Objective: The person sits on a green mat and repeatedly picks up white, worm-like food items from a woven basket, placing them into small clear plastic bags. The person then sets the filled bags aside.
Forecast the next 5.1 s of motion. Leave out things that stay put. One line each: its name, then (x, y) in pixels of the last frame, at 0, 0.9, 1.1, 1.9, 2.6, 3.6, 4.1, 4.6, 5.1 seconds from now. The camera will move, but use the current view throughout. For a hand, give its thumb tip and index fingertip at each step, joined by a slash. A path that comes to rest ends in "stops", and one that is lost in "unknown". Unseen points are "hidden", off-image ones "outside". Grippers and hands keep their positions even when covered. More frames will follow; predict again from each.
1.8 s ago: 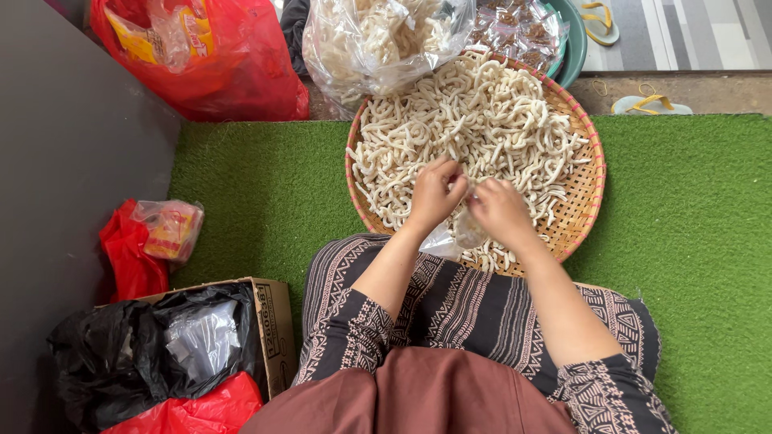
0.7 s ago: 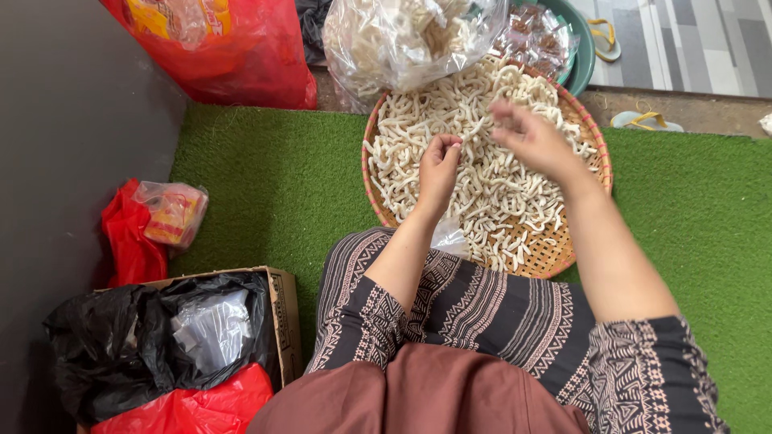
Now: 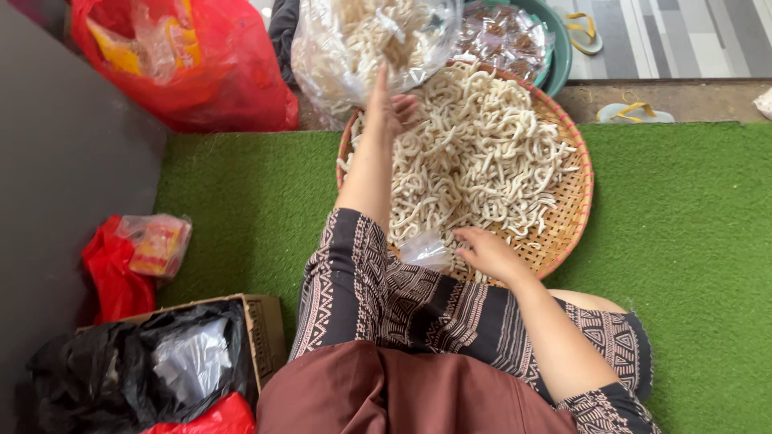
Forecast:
small clear plastic bag: hidden hidden hidden (419, 217) (438, 233) (456, 217) (474, 226) (496, 194) (482, 192)
left hand: (383, 67)/(403, 93) outside/(334, 10) (319, 19)/(332, 33) (421, 211)/(414, 204) (434, 226)/(435, 220) (451, 191)/(455, 183) (478, 204)/(479, 193) (448, 182)/(446, 184) (441, 172)/(439, 182)
right hand: (456, 251)/(454, 231) (457, 252)/(451, 233) (454, 255)/(452, 237) (437, 252)/(442, 239) (547, 259)/(549, 240) (599, 283)/(606, 282) (478, 205)/(476, 199) (543, 182)/(539, 183) (525, 181)/(527, 174)

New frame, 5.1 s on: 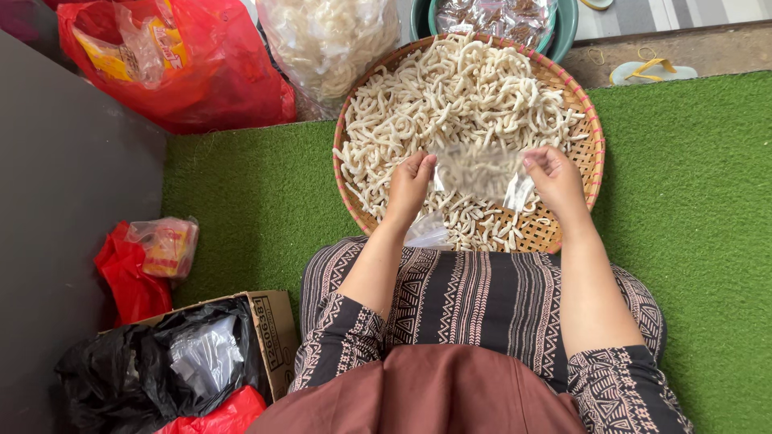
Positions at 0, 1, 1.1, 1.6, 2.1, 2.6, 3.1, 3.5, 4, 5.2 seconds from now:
small clear plastic bag: (480, 176) (482, 161) (482, 179) (471, 167) (413, 157) (422, 158) (448, 171) (431, 159) stops
left hand: (436, 160)/(435, 170) (484, 192)/(471, 188) (478, 200)/(467, 182) (464, 190)/(459, 167) (401, 155)/(407, 132) (411, 155)/(416, 139) (442, 168)/(451, 154) (415, 154)/(423, 142) (411, 153)/(418, 143) (415, 152)/(424, 145)
right hand: (525, 161)/(527, 153) (493, 175)/(499, 176) (492, 173)/(498, 169) (477, 170)/(480, 150) (448, 204)/(443, 181) (468, 165)/(469, 161) (458, 178)/(458, 170) (487, 172)/(487, 157) (486, 159)/(484, 156) (454, 186)/(451, 179)

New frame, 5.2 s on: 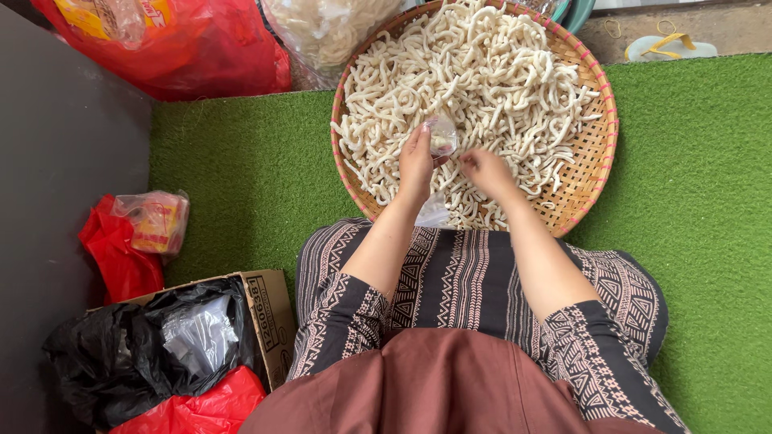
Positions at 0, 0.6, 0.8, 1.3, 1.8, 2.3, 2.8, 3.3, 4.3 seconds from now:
white worm-like snack stick: hidden (478, 136) (510, 119) hidden hidden hidden hidden hidden hidden
left hand: (426, 128)/(435, 120) (422, 128)/(430, 118) (421, 127)/(429, 117) (444, 135)/(449, 131) (423, 124)/(434, 117) (419, 123)/(429, 115) (439, 132)/(450, 125) (439, 133)/(451, 126) (432, 129)/(444, 122)
right hand: (464, 165)/(461, 157) (472, 142)/(469, 141) (505, 115)/(514, 102) (456, 148)/(455, 146) (462, 166)/(459, 150) (464, 154)/(465, 157) (473, 151)/(474, 147) (471, 144)/(466, 142) (472, 145)/(478, 132)

